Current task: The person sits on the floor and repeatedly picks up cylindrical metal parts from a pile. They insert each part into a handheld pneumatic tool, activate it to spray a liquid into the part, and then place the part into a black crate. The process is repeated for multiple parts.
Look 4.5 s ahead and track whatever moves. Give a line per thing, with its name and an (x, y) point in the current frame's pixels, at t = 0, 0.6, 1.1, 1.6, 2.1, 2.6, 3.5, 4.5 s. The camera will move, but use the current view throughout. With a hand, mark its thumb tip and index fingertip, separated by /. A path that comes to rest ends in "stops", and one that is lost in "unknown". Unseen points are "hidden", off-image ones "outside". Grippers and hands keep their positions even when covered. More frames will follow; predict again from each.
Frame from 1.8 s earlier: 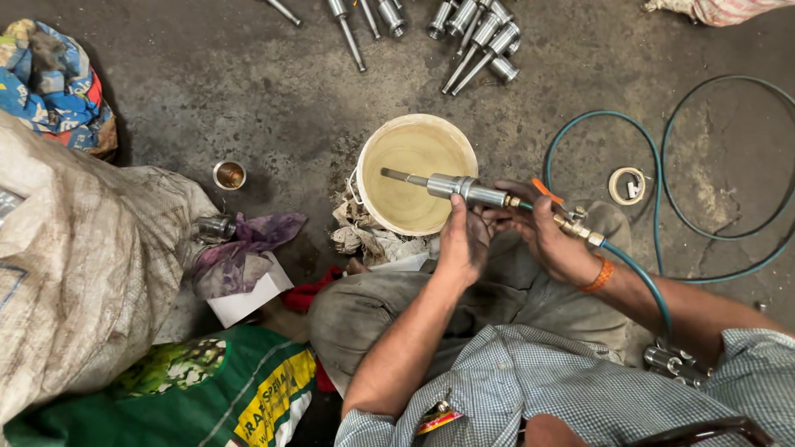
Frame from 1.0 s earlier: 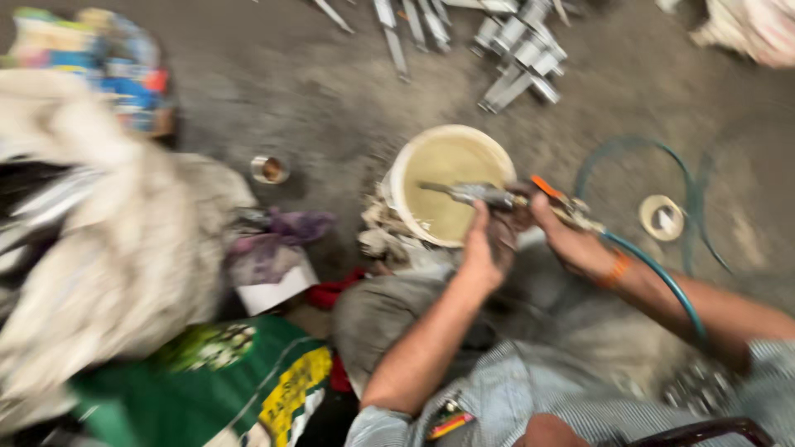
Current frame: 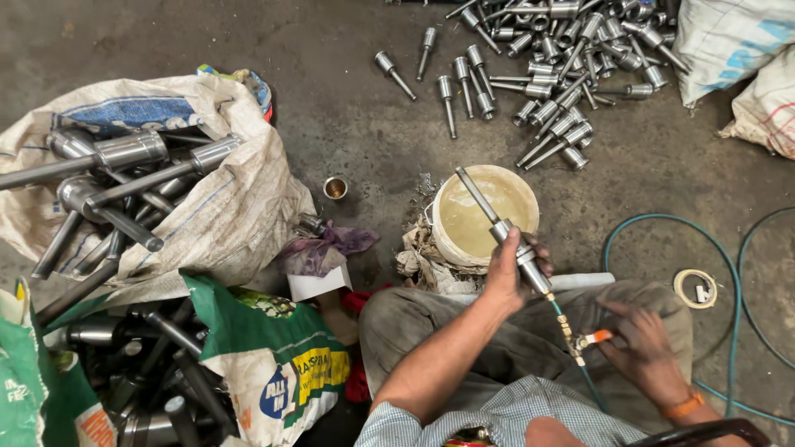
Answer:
pneumatic tool with orange valve and hose: (538, 278) (624, 366) (616, 319) (623, 322) (614, 332) (610, 336) (634, 327) (640, 341)
steel cylindrical part with shaft: (497, 225) (628, 322) (630, 275) (624, 273) (610, 280) (629, 266) hidden hidden
left hand: (513, 231)/(531, 244) (653, 372)/(671, 339) (642, 311)/(620, 294) (645, 291)/(610, 253) (616, 261)/(597, 252) (676, 224)/(657, 210) (629, 305)/(623, 282) outside
right hand: (600, 343)/(603, 321) (612, 376)/(581, 380) (595, 327)/(599, 327) (604, 327)/(605, 328) (599, 338)/(599, 334) (597, 345)/(599, 337) (624, 337)/(625, 336) (625, 322)/(634, 329)

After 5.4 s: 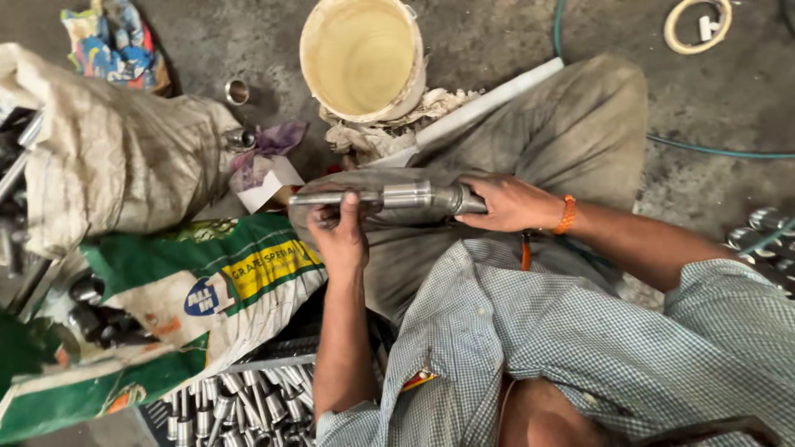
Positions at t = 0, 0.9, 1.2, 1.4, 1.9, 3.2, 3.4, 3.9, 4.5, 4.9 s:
pneumatic tool with orange valve and hose: (472, 200) (492, 207) (494, 201) (491, 202) (515, 163) (480, 152) (468, 151) (433, 121) (415, 99) (418, 94)
steel cylindrical part with shaft: (379, 196) (427, 194) (432, 181) (430, 187) (473, 118) (416, 96) (406, 95) (383, 79) (369, 65) (368, 64)
left hand: (353, 194)/(338, 189) (371, 181)/(373, 183) (376, 160)/(377, 155) (373, 170)/(373, 171) (464, 193)/(457, 166) (448, 109)/(468, 128) (433, 105)/(454, 123) (407, 81)/(434, 86) (387, 63)/(421, 64) (378, 60)/(423, 55)
right hand: (463, 219)/(462, 192) (486, 228)/(470, 213) (488, 225)/(469, 211) (487, 225)/(468, 214) (501, 179)/(493, 174) (506, 142)/(496, 144) (489, 167)/(488, 137) (449, 170)/(435, 112) (427, 143)/(413, 89) (429, 130)/(425, 82)

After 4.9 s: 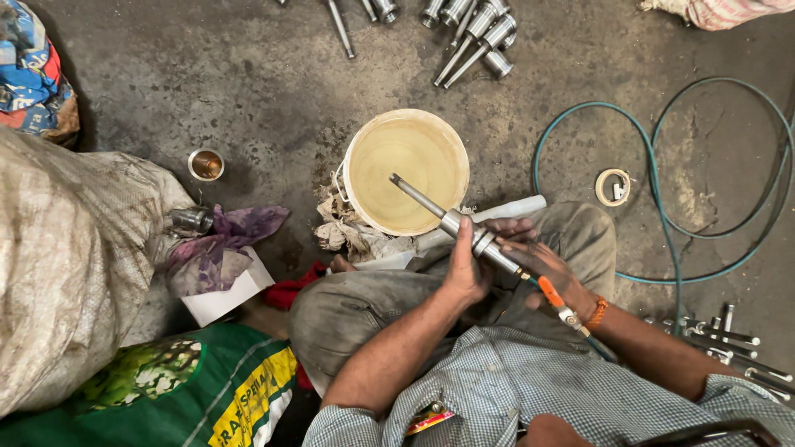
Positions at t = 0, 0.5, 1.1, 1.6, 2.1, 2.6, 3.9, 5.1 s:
pneumatic tool with orange valve and hose: (508, 262) (519, 234) (509, 220) (471, 204) (452, 197) (455, 194) (527, 316) (557, 325)
steel cylindrical part with shaft: (446, 217) (450, 203) (440, 194) (411, 184) (403, 184) (403, 183) (512, 291) (551, 290)
left hand: (462, 219)/(511, 225) (474, 218)/(512, 212) (466, 211)/(499, 213) (425, 197)/(466, 201) (414, 193)/(463, 185) (418, 192)/(461, 183) (511, 342)/(564, 297) (552, 287)/(530, 245)
right hand: (530, 304)/(508, 248) (571, 244)/(514, 225) (568, 228)/(507, 213) (513, 214)/(473, 196) (475, 202)/(453, 185) (479, 202)/(466, 190) (534, 312)/(506, 322) (543, 345)/(530, 314)

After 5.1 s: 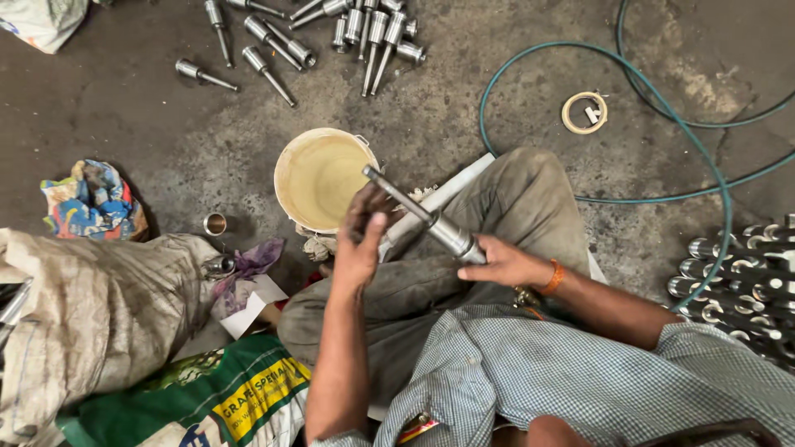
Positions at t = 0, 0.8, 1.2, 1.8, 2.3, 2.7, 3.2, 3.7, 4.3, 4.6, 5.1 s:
pneumatic tool with orange valve and hose: (476, 253) (473, 231) (479, 232) (509, 192) (498, 216) (478, 227) (471, 278) (477, 300) (486, 306) stops
steel cylindrical part with shaft: (430, 220) (349, 46) hidden hidden hidden hidden hidden hidden hidden hidden hidden
steel cylindrical part with shaft: hidden hidden hidden hidden hidden hidden (350, 332) (411, 302) (419, 311) (425, 306) (424, 298)
left hand: (381, 213)/(376, 186) (362, 43)/(350, 25) (423, 231)/(413, 208) outside outside outside (319, 352)/(309, 350) (381, 296)/(374, 294) (361, 313)/(359, 308) (363, 317)/(363, 297) (357, 301)/(359, 285)
right hand: (460, 276)/(450, 251) (470, 256)/(467, 244) (473, 254)/(472, 245) (504, 212)/(497, 207) (490, 234)/(487, 228) (472, 245)/(468, 240) (464, 299)/(451, 275) (477, 319)/(469, 295) (486, 330)/(479, 311) (487, 332)/(476, 313) (481, 329)/(464, 309)

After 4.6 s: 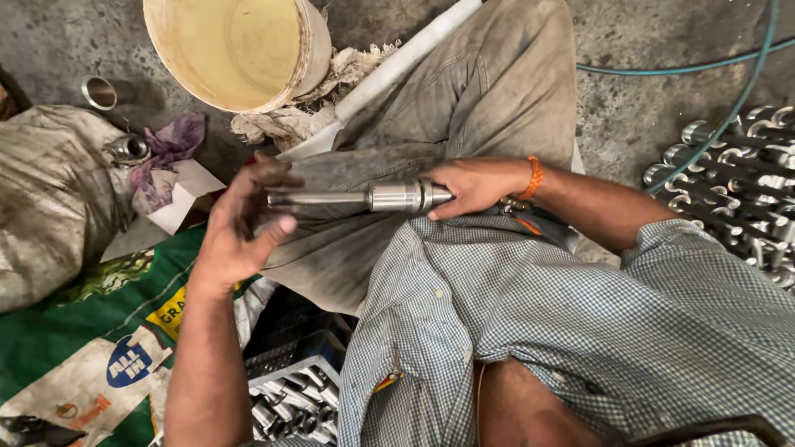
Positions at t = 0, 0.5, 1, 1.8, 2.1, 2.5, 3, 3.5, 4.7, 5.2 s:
pneumatic tool with orange valve and hose: (439, 195) (438, 191) (444, 182) (488, 84) (452, 126) (391, 114) (328, 96) (312, 83) (306, 11) outside
steel cylindrical part with shaft: (365, 196) (363, 187) (370, 171) outside (381, 54) (308, 57) (260, 38) (247, 31) (244, 4) outside
left hand: (290, 211)/(289, 189) (281, 194)/(281, 175) (293, 160)/(286, 146) (479, 156)/(465, 141) (412, 120)/(437, 90) (359, 86)/(386, 97) (298, 57)/(333, 62) (277, 43)/(317, 52) (278, 30)/(324, 14) (248, 6)/outside
right hand: (433, 221)/(424, 200) (427, 219)/(412, 196) (432, 209)/(417, 187) (462, 99)/(464, 75) (434, 142)/(439, 127) (421, 122)/(405, 96) (358, 151)/(327, 97) (343, 141)/(312, 80) (322, 3)/(321, 1) outside

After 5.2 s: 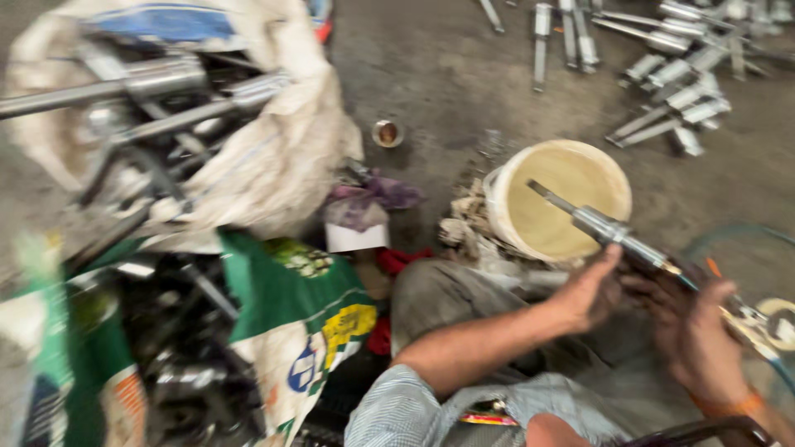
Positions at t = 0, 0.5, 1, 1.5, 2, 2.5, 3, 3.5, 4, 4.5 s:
pneumatic tool with orange valve and hose: (652, 258) (627, 228) (624, 225) (618, 226) (606, 223) (637, 250) (624, 331) outside (676, 412) (675, 402)
steel cylindrical part with shaft: (579, 216) (557, 196) (560, 194) (561, 200) (555, 202) (572, 207) (595, 249) outside (697, 373) (716, 370)
left hand: (612, 248)/(633, 258) (593, 230)/(616, 237) (597, 230)/(617, 225) (597, 228)/(617, 226) (592, 229)/(608, 226) (589, 224)/(624, 233) (617, 268)/(624, 284) outside (712, 443)/(694, 396) (768, 446)/(722, 365)
right hand: (728, 284)/(656, 258) (691, 242)/(631, 220) (700, 237)/(636, 223) (684, 235)/(631, 225) (667, 230)/(621, 223) (704, 288)/(654, 254) (658, 394)/(693, 381) outside (652, 422)/(654, 398) (650, 412)/(653, 393)

